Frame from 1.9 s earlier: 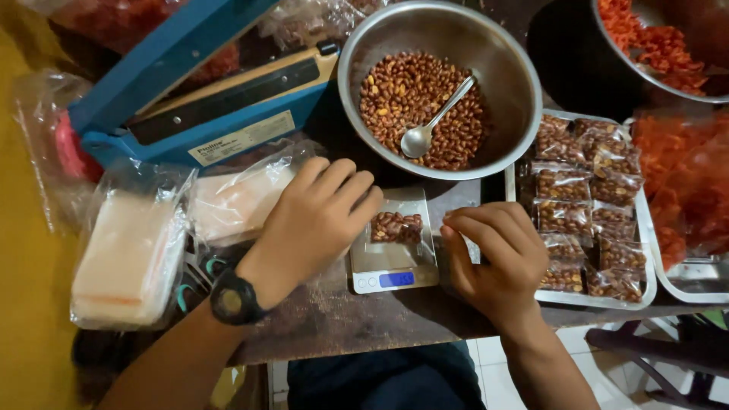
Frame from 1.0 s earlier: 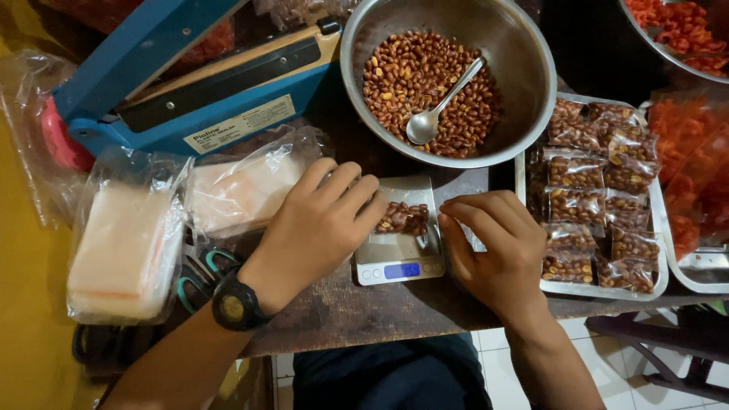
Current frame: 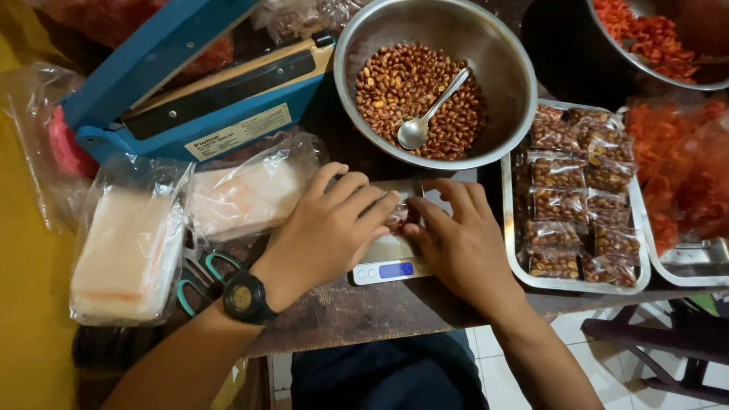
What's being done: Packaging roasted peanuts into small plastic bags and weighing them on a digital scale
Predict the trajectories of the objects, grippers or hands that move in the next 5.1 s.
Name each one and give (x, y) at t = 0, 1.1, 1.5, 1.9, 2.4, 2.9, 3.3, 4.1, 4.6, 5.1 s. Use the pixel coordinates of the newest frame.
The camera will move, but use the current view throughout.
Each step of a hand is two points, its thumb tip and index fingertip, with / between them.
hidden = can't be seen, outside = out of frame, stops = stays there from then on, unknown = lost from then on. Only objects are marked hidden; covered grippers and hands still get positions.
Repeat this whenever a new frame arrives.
small clear bag of peanuts: (400, 215) (455, 236) (464, 264) (472, 238) (502, 234) (493, 225) (487, 214) (485, 213) (479, 220) (486, 234)
left hand: (392, 227)/(393, 198) (467, 255)/(454, 232) (467, 281)/(469, 262) (445, 247)/(448, 209) (500, 234)/(490, 229) (493, 214)/(484, 213) (479, 212)/(474, 204) (475, 215)/(462, 203) (469, 224)/(463, 179) (479, 238)/(477, 212)
right hand: (406, 220)/(414, 200) (473, 253)/(477, 236) (481, 285)/(476, 251) (479, 254)/(481, 252) (504, 238)/(504, 203) (505, 215)/(499, 211) (506, 209)/(500, 200) (501, 228)/(504, 214) (497, 219)/(512, 194) (480, 253)/(493, 226)

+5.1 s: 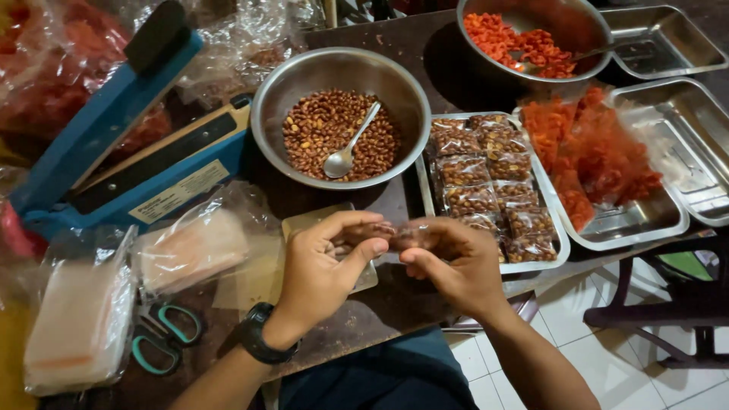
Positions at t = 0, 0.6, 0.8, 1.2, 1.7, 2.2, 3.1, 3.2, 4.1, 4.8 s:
small clear bag of peanuts: (396, 236) (474, 263) (511, 231) (519, 181) (520, 186) (513, 186) stops
small clear bag of peanuts: hidden hidden hidden hidden hidden hidden hidden hidden (257, 196) (321, 208)
left hand: (387, 240)/(382, 218) (459, 261)/(463, 256) (519, 237)/(510, 237) (494, 195)/(507, 182) (485, 213)/(502, 201) (430, 221)/(449, 206) (217, 214)/(222, 199) (217, 213)/(218, 197) (220, 205)/(220, 201) (316, 227)/(301, 183)
right hand: (401, 254)/(408, 228) (486, 262)/(464, 241) (526, 246)/(514, 222) (541, 195)/(534, 178) (538, 192)/(526, 188) (545, 187)/(539, 180) (277, 212)/(270, 210) (271, 209)/(270, 206) (254, 203)/(261, 203) (334, 205)/(344, 205)

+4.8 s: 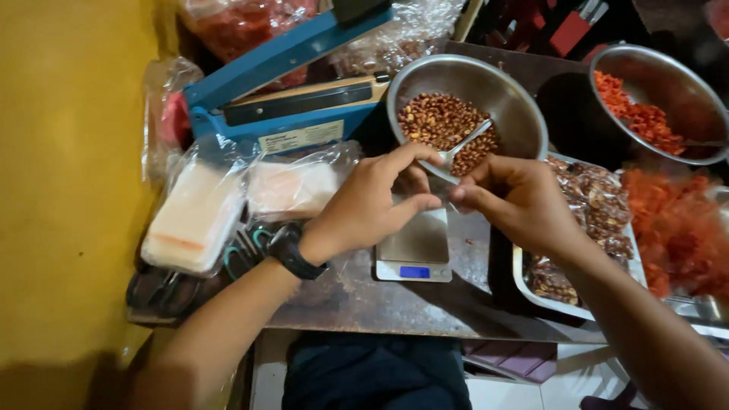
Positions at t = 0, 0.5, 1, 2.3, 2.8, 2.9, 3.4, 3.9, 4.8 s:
small clear bag of peanuts: (444, 191) (484, 173) (462, 132) (450, 123) stops
metal spoon: (464, 142) (464, 142) (440, 160) (515, 126) (499, 115) (499, 138) (481, 163) (495, 114) (499, 139)
left hand: (442, 206)/(443, 162) (471, 167)/(461, 166) (468, 115)/(466, 110) (434, 109)/(430, 117) (432, 126)/(432, 124) (432, 124)/(429, 122) (431, 121)/(429, 122) (431, 130)/(428, 131) (429, 116)/(429, 116)
right hand: (450, 194)/(458, 197) (526, 173)/(504, 181) (451, 150)/(450, 132) (527, 133)/(524, 128) (513, 120)/(521, 120) (517, 136)/(539, 137) (491, 163)/(482, 159) (503, 121)/(512, 115) (508, 142)/(508, 140)

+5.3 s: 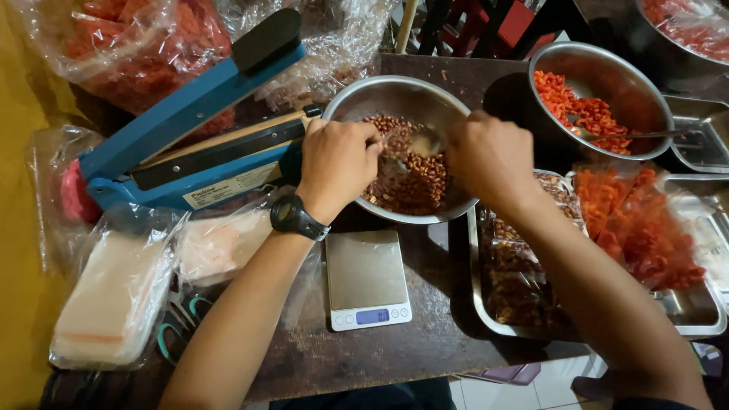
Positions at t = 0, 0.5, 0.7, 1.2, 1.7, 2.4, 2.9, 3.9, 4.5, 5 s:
small clear bag of peanuts: (394, 145) (398, 145) (399, 139) (420, 169) (394, 266) (375, 264) stops
metal spoon: (433, 143) (421, 176) stops
left hand: (376, 147)/(376, 147) (381, 142)/(381, 140) (389, 140)/(390, 130) (388, 139)/(408, 114) (380, 283)/(382, 267) (374, 268)/(370, 258) (380, 272)/(373, 268) (377, 272)/(373, 265) (378, 271)/(371, 268) (381, 275)/(377, 264)
right hand: (449, 146)/(461, 145) (414, 129)/(417, 118) (418, 128)/(423, 123) (449, 159)/(446, 153) (419, 266)/(411, 263) (444, 276)/(441, 265) (451, 274)/(446, 262) (454, 255)/(449, 247) (446, 259)/(446, 249) (407, 272)/(410, 245)

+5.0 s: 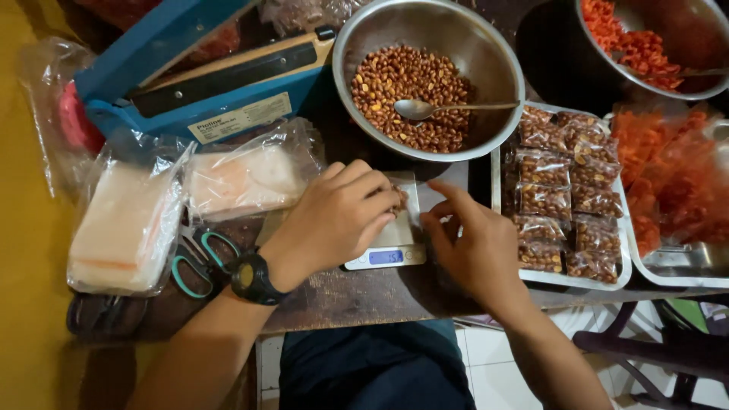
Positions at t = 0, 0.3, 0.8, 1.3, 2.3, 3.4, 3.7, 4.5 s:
small clear bag of peanuts: (396, 202) (411, 210) (397, 197) (406, 200) (425, 243) (417, 219) (409, 200) (415, 194)
left hand: (397, 215)/(393, 205) (399, 239)/(417, 168) (408, 223)/(417, 181) (415, 206)/(413, 203) (385, 182)/(365, 176) (411, 213)/(409, 208) (403, 188)/(397, 195) (401, 185)/(397, 196)
right hand: (424, 215)/(428, 185) (439, 199)/(424, 187) (417, 205)/(415, 183) (423, 211)/(423, 203) (435, 219)/(438, 221) (423, 219)/(428, 217) (423, 206)/(427, 176) (421, 197)/(419, 191)

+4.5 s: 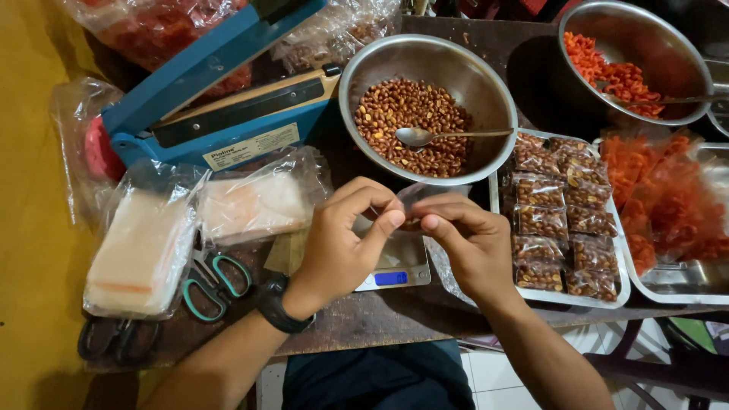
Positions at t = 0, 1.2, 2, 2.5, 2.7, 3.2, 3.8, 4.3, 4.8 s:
small clear bag of peanuts: (415, 216) (418, 211) (415, 213) (415, 221) (426, 217) (416, 226) (392, 220) (395, 225) (396, 225)
left hand: (401, 208)/(398, 219) (409, 213)/(402, 217) (412, 219)/(402, 175) (397, 201)/(396, 177) (409, 222)/(401, 229) (427, 249)/(422, 201) (376, 225)/(382, 220) (363, 202)/(378, 204) (377, 201)/(372, 211)
right hand: (421, 219)/(418, 213) (442, 211)/(437, 211) (439, 212)/(441, 202) (451, 213)/(451, 205) (456, 210)/(457, 203) (446, 220)/(446, 214) (407, 230)/(399, 232) (418, 216)/(420, 215) (408, 215)/(411, 212)

